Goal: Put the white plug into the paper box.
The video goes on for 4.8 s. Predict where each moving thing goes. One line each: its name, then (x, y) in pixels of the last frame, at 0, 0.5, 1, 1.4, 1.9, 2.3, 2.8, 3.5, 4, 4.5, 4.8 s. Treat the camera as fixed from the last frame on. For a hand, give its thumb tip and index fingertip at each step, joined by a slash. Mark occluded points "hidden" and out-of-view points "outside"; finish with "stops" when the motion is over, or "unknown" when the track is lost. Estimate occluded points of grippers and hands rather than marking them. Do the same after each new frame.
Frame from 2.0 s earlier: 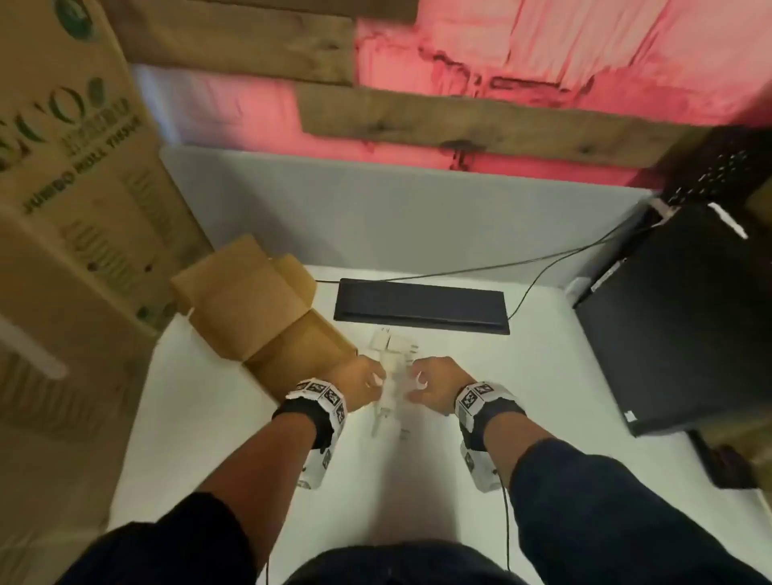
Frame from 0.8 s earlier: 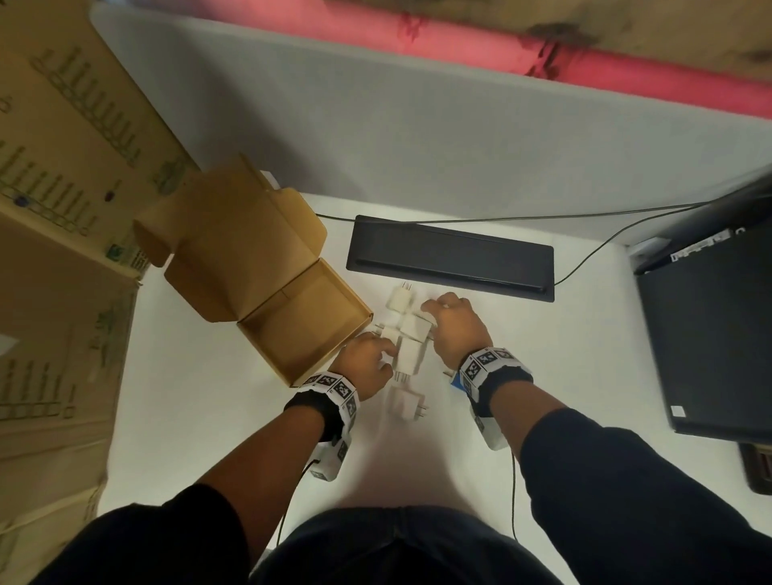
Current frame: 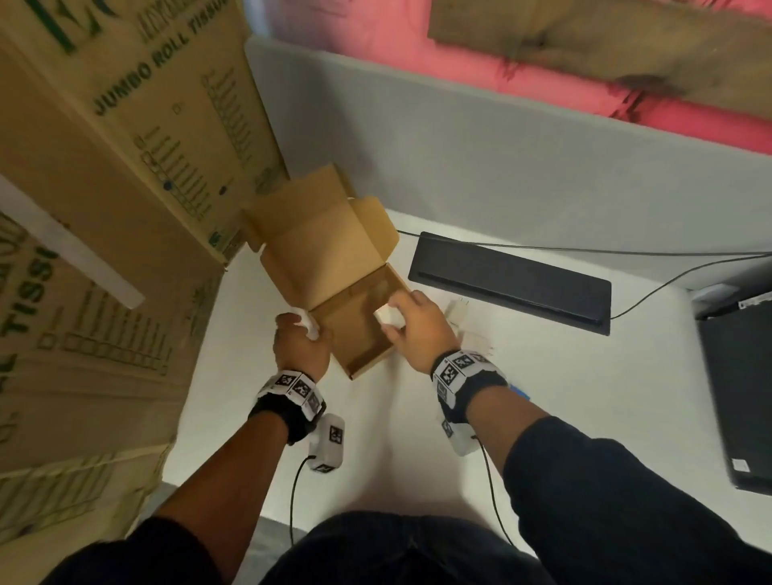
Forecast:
brown cardboard box: (335, 277) (437, 298) (428, 298) (415, 300) (389, 289) (402, 295) (420, 300) (417, 306) (415, 305) (409, 298) (415, 299)
white plug: (388, 316) (413, 328) (402, 330) (386, 336) (364, 329) (381, 333) (397, 331) (406, 338) stops
white plug: (453, 412) (453, 412) (453, 412) (453, 412) (453, 412) (427, 344) (414, 332) (427, 338) stops
white plug: hidden hidden hidden hidden hidden hidden hidden (497, 418) (501, 415) (509, 359) (464, 347)
left hand: (329, 328)/(306, 322) (395, 342)/(398, 331) (401, 341)/(389, 323) (384, 339)/(374, 317) (362, 333)/(352, 313) (378, 341)/(370, 320) (409, 344)/(385, 337) (403, 341)/(376, 318) (401, 344)/(376, 322) (403, 337)/(379, 334) (402, 338)/(384, 337)
right hand: (386, 326)/(391, 307) (413, 340)/(421, 335) (435, 346)/(430, 340) (466, 393)/(470, 392) (444, 422)/(456, 405) (416, 353)/(436, 351) (419, 343)/(419, 342) (511, 377)/(512, 363) (494, 425)/(492, 397) (504, 372)/(511, 348) (475, 358)/(460, 331)

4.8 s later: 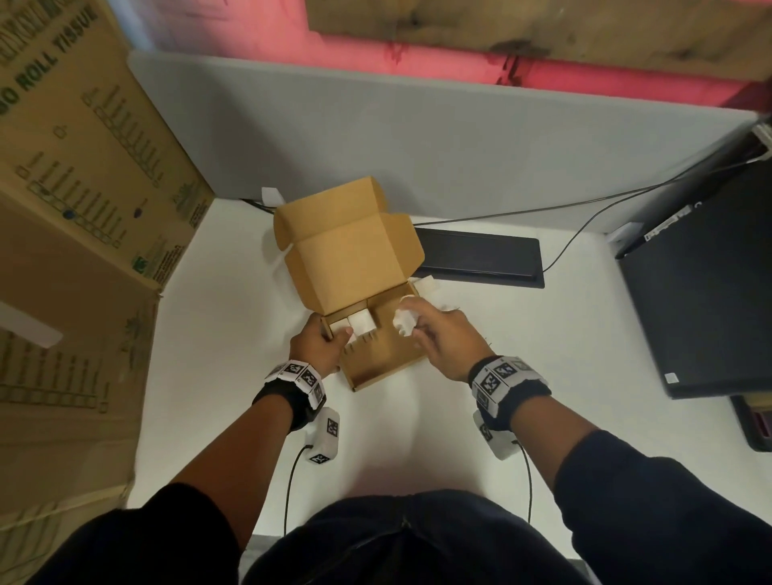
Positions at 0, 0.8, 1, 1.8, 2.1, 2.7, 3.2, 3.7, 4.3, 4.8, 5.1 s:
brown cardboard box: (356, 287) (373, 288) (369, 287) (376, 288) (376, 288) (374, 285) (378, 286) (384, 286) stops
white plug: (405, 321) (370, 342) (385, 332) (391, 317) stops
white plug: (447, 317) (447, 317) (447, 317) (447, 317) (450, 307) (457, 309) (412, 332) (366, 356) (365, 349) (361, 355) (358, 357)
left hand: (352, 328)/(335, 331) (360, 326)/(347, 322) (360, 325)/(347, 319) (346, 333)/(349, 323) (346, 334)/(349, 325) (344, 328)/(344, 327) (351, 327)/(354, 321) stops
right hand: (419, 331)/(400, 307) (365, 358)/(373, 338) (378, 345)/(390, 330) (396, 320)/(400, 318) (451, 313)/(446, 300) (450, 312)/(455, 300) (364, 338)/(382, 345) (365, 362)/(378, 354) (353, 359)/(375, 360) (362, 370)/(375, 358) (361, 369)/(372, 359)

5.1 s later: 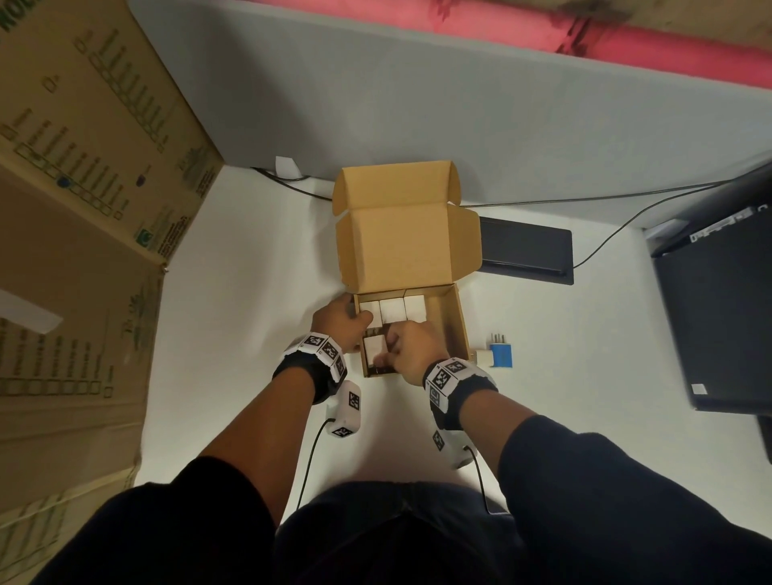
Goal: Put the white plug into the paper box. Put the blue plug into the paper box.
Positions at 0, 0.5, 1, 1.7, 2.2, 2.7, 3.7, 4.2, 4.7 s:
brown cardboard box: (407, 274) (406, 274) (406, 274) (389, 275) (391, 274) (405, 273) (397, 273) stops
small white plug: (484, 358) (484, 358) (491, 348) (498, 339) (407, 349) (388, 342) (382, 336) stops
blue plug: (501, 355) (501, 355) (501, 355) (501, 355) (501, 355) (501, 355) (498, 333) (411, 342) (401, 346)
left hand: (366, 313)/(366, 309) (367, 309)/(366, 304) (371, 303)/(369, 301) (367, 353)/(351, 326) (370, 352)/(353, 323) (377, 353)/(359, 319) (395, 336)/(361, 318) (382, 337)/(352, 315) (383, 336)/(352, 313)
right hand: (376, 361)/(388, 351) (369, 362)/(386, 365) (421, 322)/(419, 332) (481, 337)/(488, 320) (410, 355)/(393, 339) (392, 348)/(385, 334) (489, 344)/(499, 309) (420, 354)/(399, 334) (408, 346)/(400, 330)

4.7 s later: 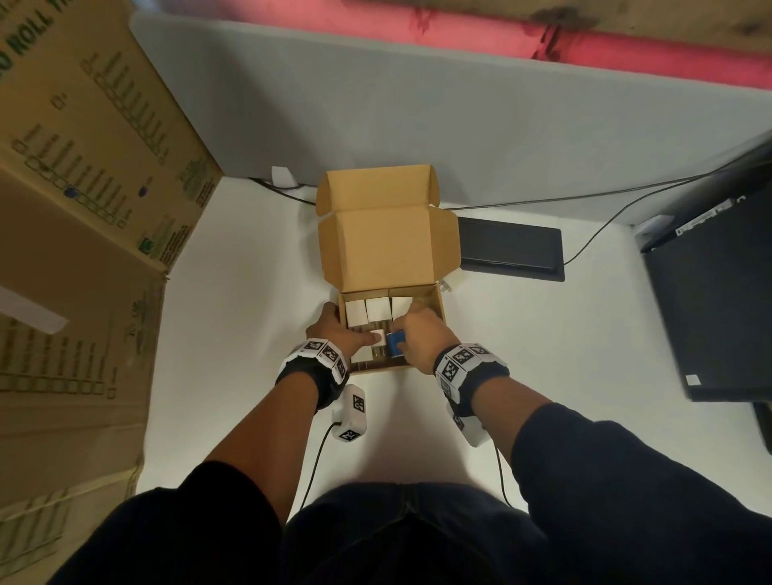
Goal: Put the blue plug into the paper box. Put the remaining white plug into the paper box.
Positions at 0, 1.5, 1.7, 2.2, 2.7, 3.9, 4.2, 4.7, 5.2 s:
brown cardboard box: (387, 273) (388, 272) (388, 272) (387, 271) (388, 271) (390, 269) (376, 262) (369, 258) (370, 257)
white plug: (402, 306) (402, 306) (401, 304) (410, 300) (414, 305) (409, 334) stops
white plug: (451, 279) (451, 279) (451, 279) (451, 279) (451, 279) (451, 279) (445, 276) (411, 281) (385, 292)
left hand: (378, 335)/(348, 314) (381, 334)/(348, 315) (380, 334)/(349, 314) (380, 334)/(348, 313) (382, 333)/(349, 315) (375, 326)/(341, 316) (364, 323)/(331, 313) (362, 320)/(337, 310) (359, 317)/(333, 309)
right hand: (403, 344)/(395, 329) (405, 330)/(397, 325) (400, 327)/(387, 318) (408, 335)/(402, 322) (411, 334)/(412, 330) (450, 295)/(453, 304) (466, 303)/(436, 272) (403, 287)/(410, 264) (387, 297)/(390, 280)

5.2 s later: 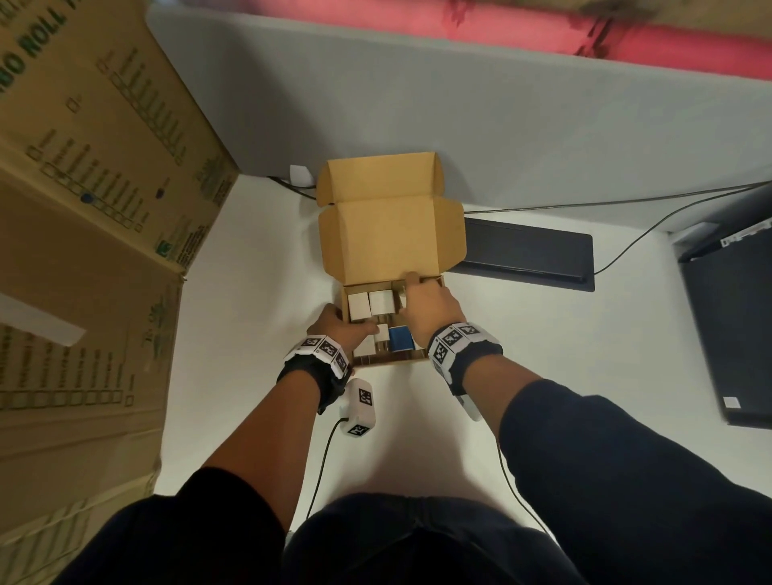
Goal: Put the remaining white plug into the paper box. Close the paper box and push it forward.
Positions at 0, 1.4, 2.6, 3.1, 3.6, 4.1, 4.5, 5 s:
brown cardboard box: (390, 263) (393, 262) (393, 266) (422, 303) (431, 357) (433, 378) (464, 376) (472, 348)
white plug: (404, 298) (406, 302) (425, 311) (425, 311) (425, 311) hidden hidden hidden
left hand: (378, 325)/(350, 315) (380, 325)/(351, 318) (367, 306)/(343, 289) (336, 241)/(371, 262) (365, 297)/(392, 310) (389, 387)/(374, 330) (432, 377)/(413, 410) (440, 351)/(422, 376)
right hand: (407, 306)/(410, 287) (414, 314)/(410, 296) (474, 270)/(472, 267) (518, 238)/(485, 271) (526, 304)/(488, 327) (475, 402)/(483, 404) (511, 398)/(514, 423) (523, 386)/(520, 395)

